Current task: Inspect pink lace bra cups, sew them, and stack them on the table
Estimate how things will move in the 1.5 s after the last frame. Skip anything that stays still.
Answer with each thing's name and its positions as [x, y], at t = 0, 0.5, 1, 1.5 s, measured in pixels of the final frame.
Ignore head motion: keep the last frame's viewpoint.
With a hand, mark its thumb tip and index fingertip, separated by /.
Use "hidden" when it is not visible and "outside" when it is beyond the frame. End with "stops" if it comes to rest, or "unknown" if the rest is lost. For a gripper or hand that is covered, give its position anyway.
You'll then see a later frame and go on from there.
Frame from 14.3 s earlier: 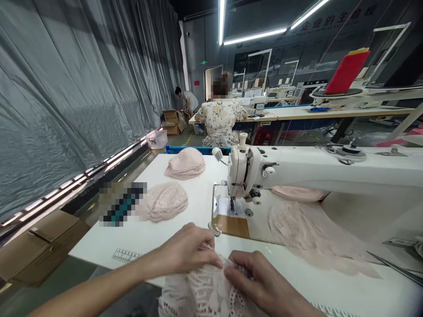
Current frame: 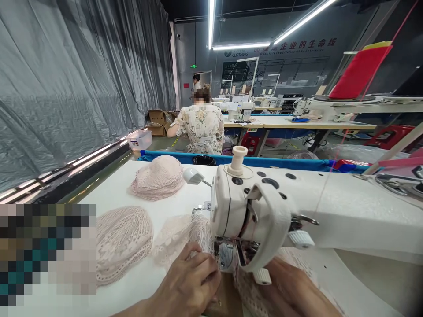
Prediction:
pink lace bra cup: [274, 277] [266, 284] [260, 266] [259, 265]
left hand: [228, 283]/[223, 276] [222, 274]/[222, 280] [222, 275]/[223, 277] [222, 278]/[228, 277]
right hand: [260, 273]/[256, 283] [266, 275]/[252, 269] [238, 275]/[223, 268] [246, 282]/[241, 276]

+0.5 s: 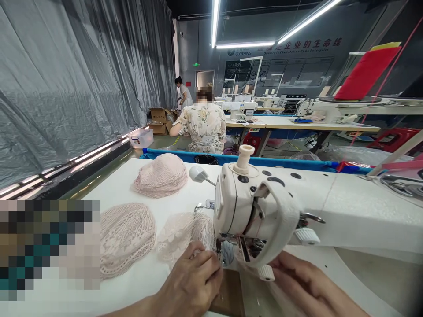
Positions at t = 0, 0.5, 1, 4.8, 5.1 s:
pink lace bra cup: [268, 282] [261, 264] [261, 263] hidden [256, 270]
right hand: [267, 273]/[254, 267] [239, 273]/[225, 265] [248, 280]/[242, 273] unknown

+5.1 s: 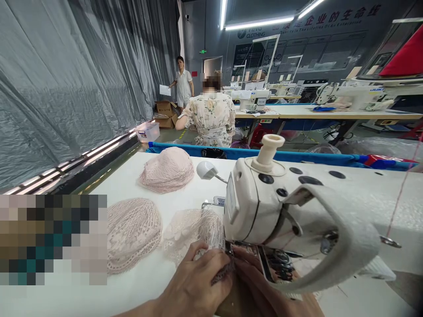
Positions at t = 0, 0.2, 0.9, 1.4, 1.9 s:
right hand: [255, 281]/[238, 270] [253, 281]/[235, 265] [253, 272]/[234, 263] [252, 276]/[232, 260] [253, 281]/[232, 262]

